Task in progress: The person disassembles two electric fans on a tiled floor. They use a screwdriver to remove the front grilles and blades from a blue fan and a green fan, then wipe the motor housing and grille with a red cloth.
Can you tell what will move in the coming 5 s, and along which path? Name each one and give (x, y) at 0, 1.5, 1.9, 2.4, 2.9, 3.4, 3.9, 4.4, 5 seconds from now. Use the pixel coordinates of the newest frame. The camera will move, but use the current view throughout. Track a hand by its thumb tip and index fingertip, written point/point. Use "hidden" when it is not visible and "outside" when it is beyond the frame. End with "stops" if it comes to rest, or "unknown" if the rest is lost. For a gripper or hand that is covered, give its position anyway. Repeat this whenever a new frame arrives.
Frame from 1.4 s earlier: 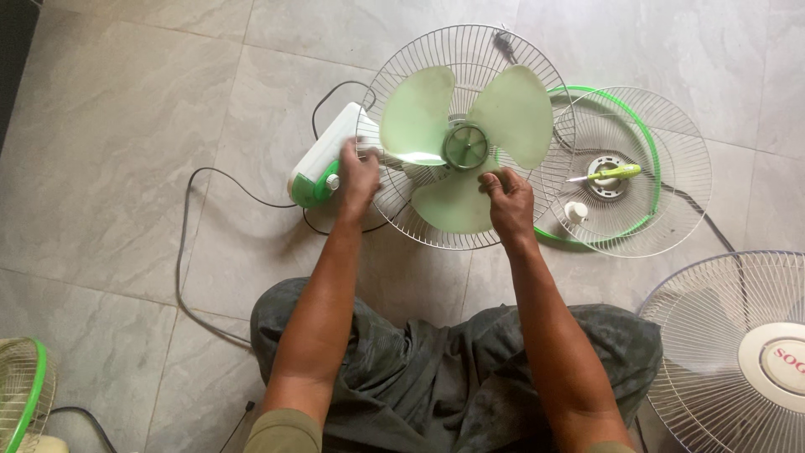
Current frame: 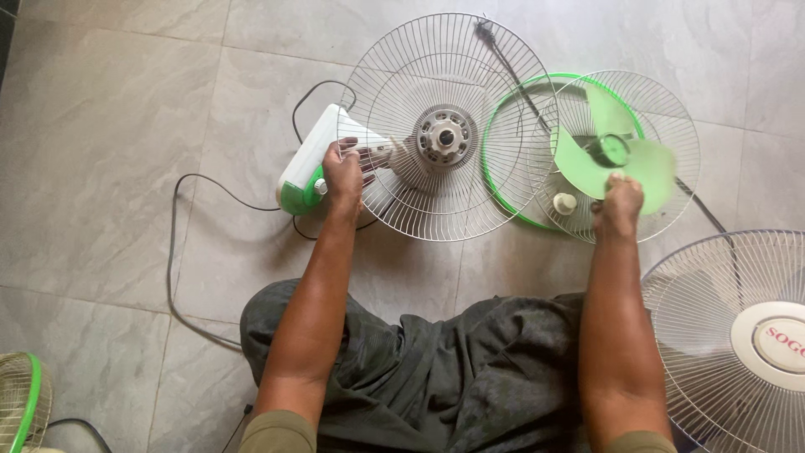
green three-blade fan propeller: (610, 150) (591, 139) (591, 136) (599, 128) stops
yellow-green screwdriver: (606, 164) (606, 164) (606, 164) (597, 177) (639, 206) (485, 242) (476, 237) stops
left hand: (355, 154)/(355, 138) (356, 145)/(352, 134) (354, 148)/(349, 137) (373, 146)/(360, 120) (429, 169)/(427, 144) (361, 140)/(346, 128) (352, 144)/(361, 138) (358, 145)/(359, 140) (357, 147)/(355, 142)
right hand: (615, 175)/(613, 174) (603, 181)/(594, 172) (632, 175)/(632, 164) (586, 189)/(601, 181) (667, 230)/(658, 238) (512, 251)/(505, 245) (450, 180)/(471, 134) (447, 169)/(447, 136) (460, 166)/(446, 137)

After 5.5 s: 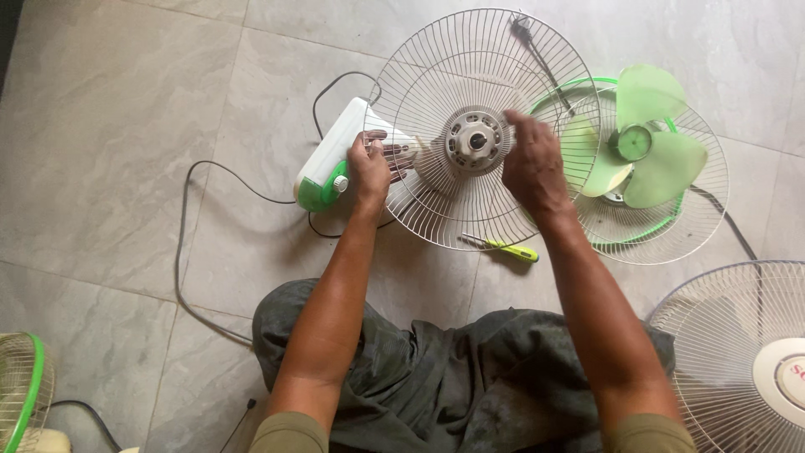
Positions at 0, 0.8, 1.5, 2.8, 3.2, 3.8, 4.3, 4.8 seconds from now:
right hand: (507, 149)/(505, 116) (496, 151)/(502, 114) (463, 158)/(499, 118) (481, 151)/(459, 127) (464, 153)/(470, 124) (463, 146)/(478, 126) (460, 153)/(477, 127) (454, 152)/(471, 125)

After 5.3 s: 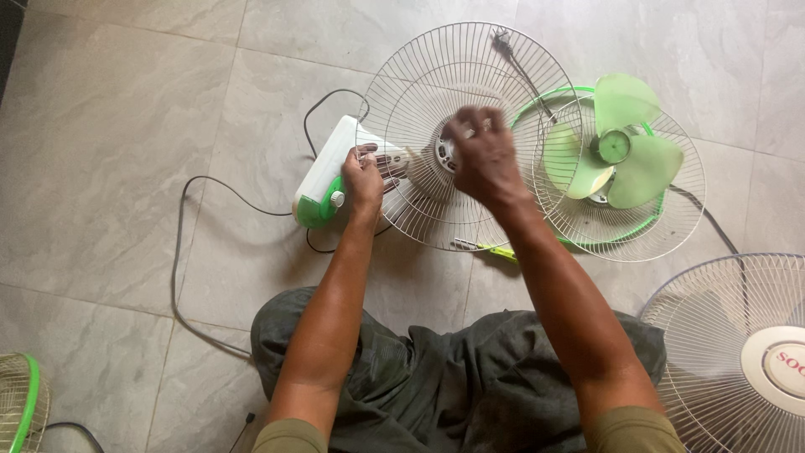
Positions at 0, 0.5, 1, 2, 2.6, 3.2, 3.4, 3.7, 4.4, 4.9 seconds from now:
white wire rear fan grille: (464, 145) (463, 148) (469, 150) (577, 146) (564, 154) (570, 171) stops
white notched plastic lock nut: (465, 135) (587, 181) (579, 183) (613, 231) (623, 229) (519, 216) (535, 210) (482, 179) (530, 158) (546, 210)
red cloth: hidden hidden hidden hidden hidden outside outside outside outside (771, 446)
white and green fan base with motor: (345, 154) (345, 154) (347, 154) (338, 152) (332, 146) (329, 167) stops
left hand: (371, 155)/(374, 148) (373, 151)/(378, 145) (383, 163)/(401, 172) (361, 155)/(371, 155) (351, 157)/(362, 165) (528, 231)/(528, 221) (537, 227)/(531, 222) (489, 188)/(480, 189) (544, 150)/(532, 165) (579, 217)/(552, 226)
right hand: (459, 155)/(446, 138) (571, 163)/(575, 167) (567, 173)/(562, 166) (626, 218)/(626, 214) (624, 214)/(624, 216) (566, 201)/(549, 179) (584, 235)/(565, 203) (707, 394)/(686, 395) (787, 438)/(775, 416) (697, 362)/(679, 286)

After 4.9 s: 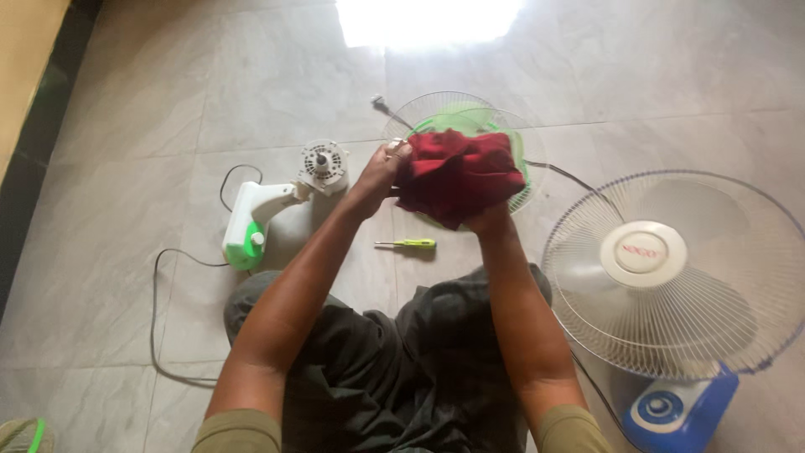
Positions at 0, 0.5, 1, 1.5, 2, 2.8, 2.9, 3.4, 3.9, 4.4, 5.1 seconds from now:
white notched plastic lock nut: (396, 148) (353, 155) (336, 144) (351, 159) (355, 162) (348, 149) (347, 151) (351, 157) (355, 159) (351, 166) (351, 168)
red cloth: (458, 175) (391, 157) (352, 151) (364, 144) (359, 155) (366, 176) (368, 186) (358, 156) (365, 163) (385, 178) (363, 185)
left hand: (412, 143)/(413, 164) (367, 156)/(365, 154) (340, 139)/(359, 143) (345, 160)/(369, 158) (358, 166)/(367, 175) (341, 156)/(354, 149) (340, 156)/(356, 150) (364, 172)/(359, 145) (351, 160)/(365, 153) (341, 164)/(356, 160) (342, 165)/(359, 168)
right hand: (456, 175)/(441, 141) (409, 132)/(389, 143) (375, 145)/(375, 137) (378, 155)/(380, 147) (369, 163)/(368, 143) (370, 161)/(365, 156) (367, 175)/(364, 167) (371, 156)/(367, 152) (369, 159)/(369, 150) (368, 170)/(370, 166) (358, 187)/(358, 175)

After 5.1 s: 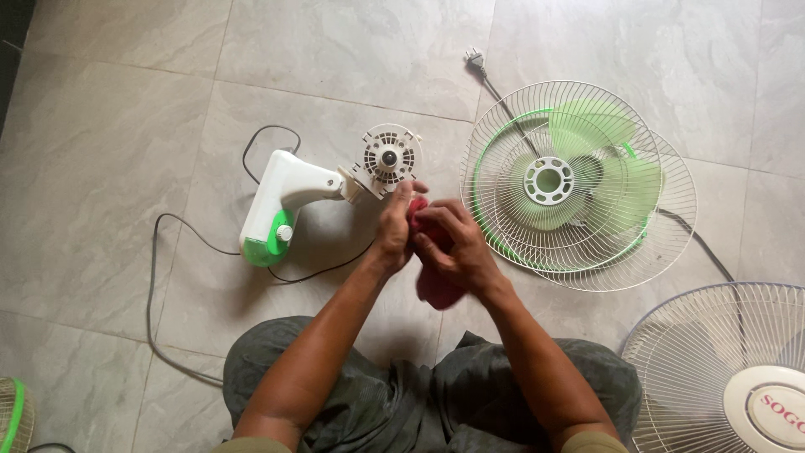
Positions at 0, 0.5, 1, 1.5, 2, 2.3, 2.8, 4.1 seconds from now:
white notched plastic lock nut: (417, 204) (417, 205) (414, 240) (411, 273) stops
red cloth: (435, 254) (469, 259) (465, 260) (451, 230) (398, 174) (413, 192) (399, 186) (469, 177)
white and green fan base with motor: (303, 180) (303, 180) (303, 180) (303, 180) (296, 182) (294, 181) (286, 183) (284, 179)
left hand: (401, 185)/(422, 189) (407, 189)/(408, 190) (423, 227)/(414, 226) (406, 225)/(403, 225) (374, 174)/(373, 154) (389, 204)/(384, 159) (391, 184)/(382, 160) (376, 192)/(382, 159)
right hand: (422, 237)/(425, 218) (429, 234)/(432, 215) (458, 227)/(453, 214) (455, 202)/(460, 182) (378, 207)/(366, 167) (406, 213)/(400, 204) (397, 210)/(390, 181) (518, 168)/(533, 139)

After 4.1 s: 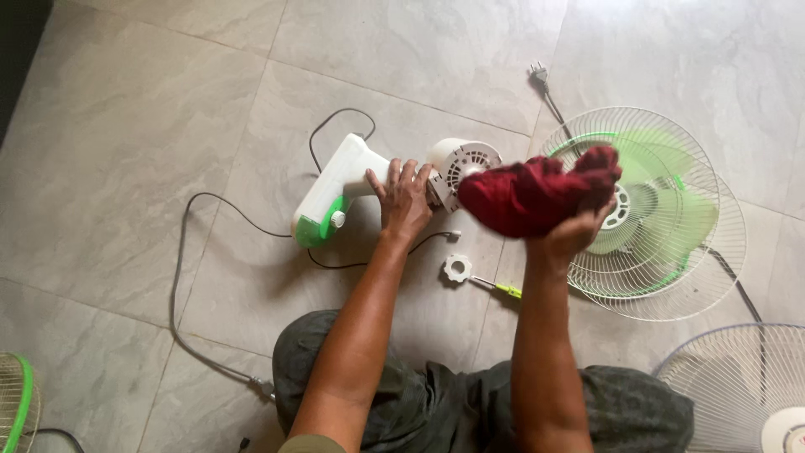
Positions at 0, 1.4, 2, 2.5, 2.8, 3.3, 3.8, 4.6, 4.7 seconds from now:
red cloth: (538, 194) (471, 158) (509, 154) (461, 199) (508, 191) (532, 215) (570, 237) (508, 310) (509, 311)
white and green fan base with motor: (370, 170) (373, 166) (371, 165) (375, 163) (372, 162) (373, 162) (385, 163) (374, 160) (375, 157)
left hand: (418, 197)/(429, 166) (417, 191)/(431, 163) (419, 188)/(429, 161) (422, 183)/(431, 160) (419, 197)/(428, 165) (428, 204)/(425, 155) (451, 199)/(446, 184) (436, 209)/(422, 187) (414, 198)/(405, 166)
right hand: (594, 191)/(609, 166) (482, 187)/(457, 172) (511, 155)/(528, 125) (454, 227)/(460, 194) (498, 208)/(501, 186) (532, 209)/(539, 187) (586, 223)/(593, 201) (510, 305)/(516, 290) (507, 306)/(516, 289)

